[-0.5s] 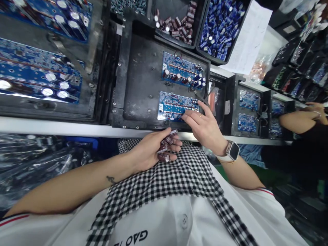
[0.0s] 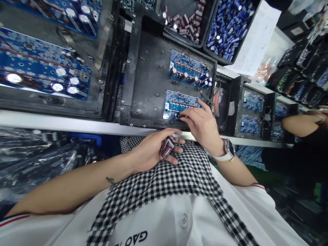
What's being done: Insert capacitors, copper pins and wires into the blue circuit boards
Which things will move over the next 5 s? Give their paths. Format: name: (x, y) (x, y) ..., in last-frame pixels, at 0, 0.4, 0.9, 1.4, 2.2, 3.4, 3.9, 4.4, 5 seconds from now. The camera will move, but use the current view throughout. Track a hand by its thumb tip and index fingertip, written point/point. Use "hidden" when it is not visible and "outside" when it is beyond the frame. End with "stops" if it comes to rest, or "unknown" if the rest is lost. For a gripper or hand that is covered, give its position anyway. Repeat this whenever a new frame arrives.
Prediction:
black tray with two blue circuit boards: (252, 113) (252, 113) (252, 113) (252, 113) (252, 113) (257, 114) (241, 111) (228, 109) (224, 107)
handful of brown capacitors: (168, 147) (164, 145) (161, 146) (157, 146) (156, 150) hidden hidden hidden hidden
single brown capacitor: hidden hidden (168, 131) (169, 114) (167, 113) stops
left hand: (176, 131)/(182, 133) (169, 130)/(179, 137) (169, 123)/(164, 142) (168, 128)/(169, 142) (166, 140)/(173, 142) unknown
right hand: (184, 119)/(180, 118) (181, 119)/(178, 118) (173, 133)/(168, 123) (170, 116)/(172, 116) (167, 113)/(174, 116) (238, 114)/(245, 110) unknown

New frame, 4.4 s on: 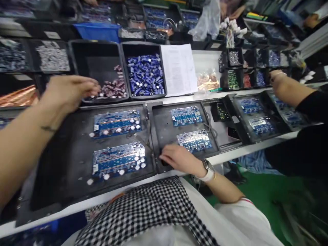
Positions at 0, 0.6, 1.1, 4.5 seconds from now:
right hand: (161, 155)/(163, 156) (190, 122)/(182, 120) (200, 106)/(198, 106) (207, 134)/(201, 130)

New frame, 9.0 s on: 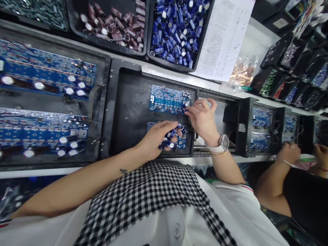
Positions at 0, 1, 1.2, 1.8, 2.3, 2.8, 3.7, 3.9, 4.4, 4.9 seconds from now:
handful of blue capacitors: (170, 138) (169, 140) (170, 141) (172, 144) (165, 154) (161, 151) (167, 171) (166, 171) (167, 171) (171, 171)
single blue capacitor: hidden hidden hidden (192, 119) (192, 113) (189, 113) (185, 119) stops
left hand: (180, 123)/(179, 129) (179, 131)/(185, 129) (180, 129)/(183, 130) (184, 127)/(183, 131) (174, 141)/(177, 144) (169, 135)/(173, 141) (178, 160)/(182, 161) (179, 158)/(182, 163) (181, 154)/(182, 163) (181, 166)/(187, 164)
right hand: (187, 112)/(183, 112) (194, 109)/(189, 108) (194, 109)/(189, 107) (193, 124)/(189, 119) (193, 115)/(192, 111) (191, 116)/(191, 114) (187, 144)/(182, 140) (185, 142)/(181, 137) (184, 157)/(180, 151) (186, 152)/(181, 146)

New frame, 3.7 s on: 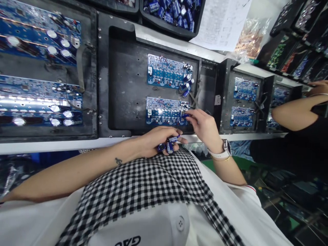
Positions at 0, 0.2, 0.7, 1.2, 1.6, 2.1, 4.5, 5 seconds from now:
left hand: (180, 133)/(184, 133) (181, 131)/(184, 136) (183, 126)/(184, 135) (184, 137)/(189, 136) (185, 131)/(185, 133) (184, 138)/(186, 139) unknown
right hand: (188, 118)/(183, 114) (187, 117)/(182, 113) (186, 130)/(182, 124) (188, 127)/(182, 121) (190, 131)/(182, 121) (191, 120)/(188, 118) (194, 126)/(193, 123) (195, 118)/(189, 111)

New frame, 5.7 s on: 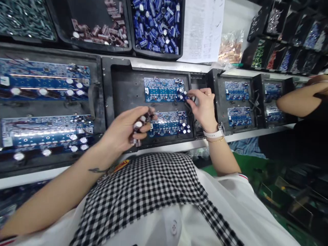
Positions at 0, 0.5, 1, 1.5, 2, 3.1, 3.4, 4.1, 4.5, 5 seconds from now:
handful of brown capacitors: (142, 126) (146, 131) (146, 131) (145, 137) (142, 133) (140, 140) (135, 134) (137, 132) (138, 133) (133, 133)
left hand: (151, 110)/(154, 112) (158, 115)/(159, 112) (156, 114)/(157, 115) (154, 121)/(156, 121) (150, 116)/(155, 116) (144, 117)/(146, 122) (140, 115)/(144, 111) (138, 113)/(143, 118) (139, 114)/(145, 116) (136, 112)/(138, 115)
right hand: (190, 100)/(187, 95) (190, 98)/(189, 96) (187, 98)/(184, 99) (172, 97)/(168, 98) (168, 96)/(168, 97) (159, 103)/(159, 102) (156, 97)/(158, 97) (157, 98)/(159, 97) (144, 109)/(140, 105) (148, 99)/(148, 98)

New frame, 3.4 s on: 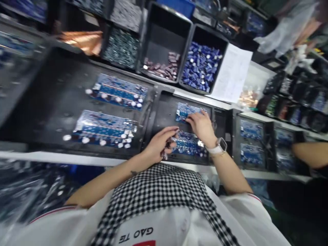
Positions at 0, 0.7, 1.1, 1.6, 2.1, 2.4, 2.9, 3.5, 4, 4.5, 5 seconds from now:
handful of brown capacitors: (168, 146) (169, 144) (169, 145) (166, 144) (166, 140) (171, 161) (165, 181) (163, 180) (164, 178) (166, 182) (169, 177)
single brown capacitor: hidden hidden hidden hidden hidden (182, 143) (176, 152) stops
left hand: (178, 132)/(179, 129) (173, 129)/(177, 134) (175, 130)/(179, 133) (174, 128)/(174, 130) (171, 127)/(175, 130) (181, 143)/(185, 151) (180, 165)/(182, 172) (175, 167)/(179, 170) (176, 160)/(176, 170) (179, 172)/(185, 173) (178, 163)/(183, 171)
right hand: (188, 120)/(187, 120) (188, 121)/(188, 120) (181, 128)/(177, 123) (182, 120)/(180, 118) (179, 121)/(178, 119) (187, 148)/(183, 143) (178, 152)/(177, 148) (177, 153)/(176, 148) (177, 163)/(174, 155) (189, 154)/(185, 150) (188, 155)/(184, 151)

